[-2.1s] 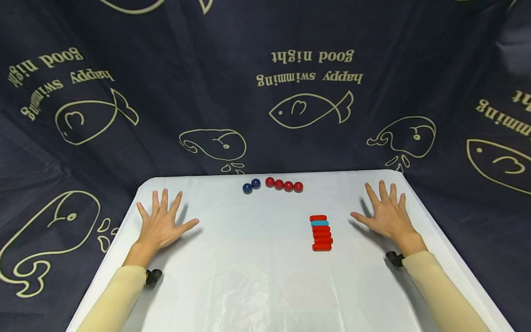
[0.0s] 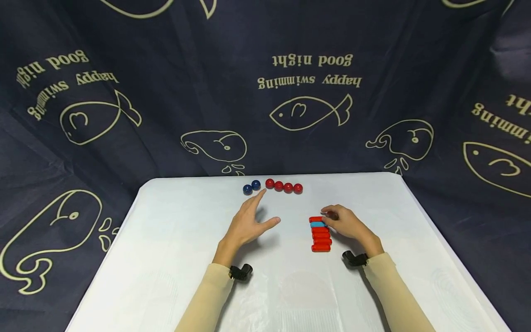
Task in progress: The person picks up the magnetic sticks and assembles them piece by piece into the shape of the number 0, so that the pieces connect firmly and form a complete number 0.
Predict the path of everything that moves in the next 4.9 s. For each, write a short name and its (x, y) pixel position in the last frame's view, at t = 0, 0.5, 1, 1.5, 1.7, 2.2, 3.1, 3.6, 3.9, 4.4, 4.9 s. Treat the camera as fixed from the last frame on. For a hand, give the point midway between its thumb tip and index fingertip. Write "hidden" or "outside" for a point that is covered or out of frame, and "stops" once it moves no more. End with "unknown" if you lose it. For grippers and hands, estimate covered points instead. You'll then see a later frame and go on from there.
red magnetic stick: (317, 219) (316, 217) (299, 214) (285, 221) (282, 218) (281, 218) (280, 222) stops
left hand: (273, 204) (286, 211) (283, 218) (283, 220) (280, 220) (278, 220) stops
right hand: (324, 217) (321, 217) (304, 214) (289, 221) (286, 221) (284, 220) (283, 224) (284, 225) (289, 214) (301, 188) (299, 188)

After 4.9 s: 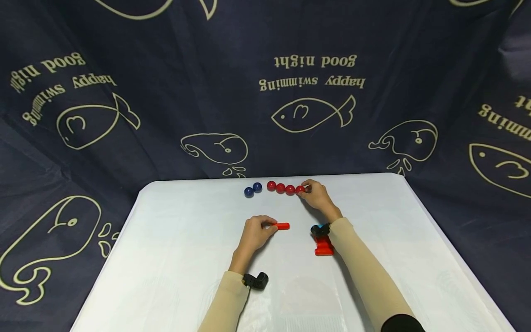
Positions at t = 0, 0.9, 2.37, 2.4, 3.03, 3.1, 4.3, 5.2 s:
red magnetic ball: (300, 190) (302, 206) (293, 223) stops
dark blue magnetic ball: (249, 192) (249, 192) (249, 192) (249, 192) (250, 191) (250, 192) (250, 200) (259, 217)
left hand: (278, 226) (277, 226) (269, 216) (268, 214) (249, 191) (248, 190) (250, 198) (259, 216)
right hand: (301, 190) (304, 206) (291, 224) stops

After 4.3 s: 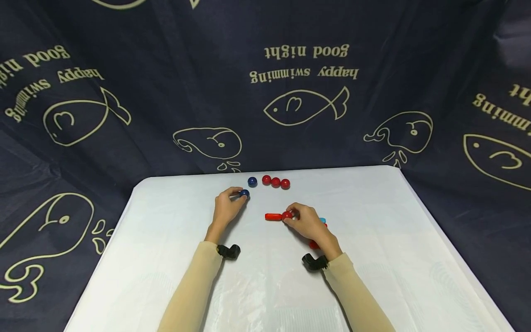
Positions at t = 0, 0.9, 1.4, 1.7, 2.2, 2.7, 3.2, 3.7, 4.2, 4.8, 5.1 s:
red magnetic ball: (287, 216) (287, 215) (285, 215) (283, 215) (280, 212) (278, 210) stops
dark blue magnetic ball: (245, 195) (253, 212) (259, 215) (257, 216) (254, 213) stops
light blue magnetic stick: (322, 220) (322, 220) (322, 220) (322, 220) (322, 220) (322, 220) (322, 220) (322, 220) (315, 219) (311, 216) (303, 212)
left hand: (244, 193) (253, 211) (258, 215) (257, 215) (254, 212) stops
right hand: (286, 217) (286, 216) (284, 215) (283, 215) (281, 214) (278, 210) (283, 209) (306, 207) (321, 218) (318, 217) (310, 213)

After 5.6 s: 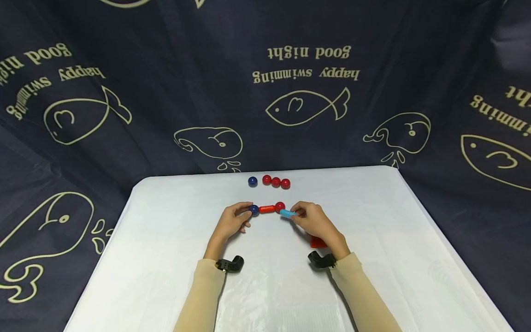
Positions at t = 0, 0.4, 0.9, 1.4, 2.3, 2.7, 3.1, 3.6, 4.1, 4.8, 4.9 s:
light blue magnetic stick: (288, 214) (277, 217) (270, 218) (263, 217) (261, 218) (258, 221) stops
right hand: (292, 216) (281, 218) (273, 220) (268, 219) (265, 223) (261, 227) (259, 228) (258, 229) (260, 228) (271, 226) (273, 224)

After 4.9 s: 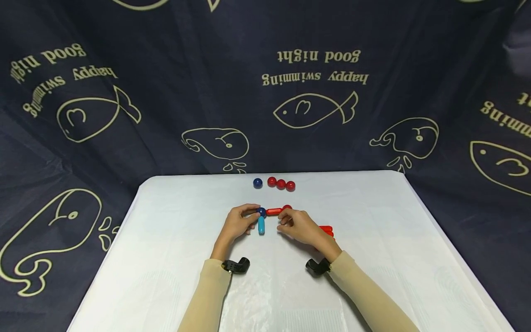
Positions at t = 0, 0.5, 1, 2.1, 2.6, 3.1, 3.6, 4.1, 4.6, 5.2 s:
red magnetic ball: (290, 186) (290, 186) (290, 186) (292, 188) (295, 187) (293, 192) (289, 203) (278, 216) (269, 231) (261, 239)
right hand: (278, 226) (286, 213) (297, 191) (293, 186) (295, 186) (293, 192) (290, 204) (278, 217) (269, 232) (260, 239)

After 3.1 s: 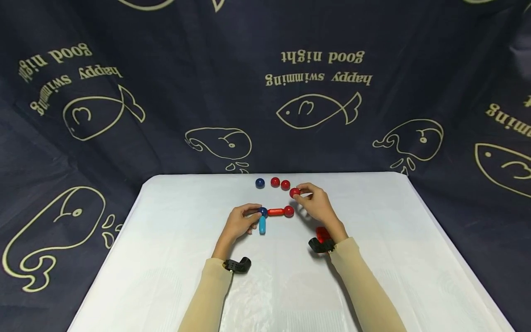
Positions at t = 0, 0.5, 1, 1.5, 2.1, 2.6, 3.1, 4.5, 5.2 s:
red magnetic stick: (276, 212) (276, 212) (276, 212) (276, 212) (276, 212) (275, 210) (275, 202) (274, 197) (274, 197)
red magnetic ball: (289, 211) (289, 211) (289, 211) (289, 211) (289, 211) (289, 210) (287, 201) (287, 197) (287, 197)
dark blue magnetic ball: (263, 212) (263, 212) (263, 212) (263, 212) (263, 212) (262, 210) (262, 203) (262, 198) (262, 198)
light blue magnetic stick: (262, 225) (262, 225) (262, 225) (262, 225) (262, 225) (263, 222) (263, 214) (263, 208) (263, 208)
red magnetic ball: (295, 193) (291, 204) (280, 216) (271, 231) (263, 239) (264, 236) (265, 227) (264, 221) (264, 221)
right hand: (295, 193) (292, 204) (280, 218) (271, 232) (262, 239) (263, 237) (266, 226) (301, 213) (330, 227)

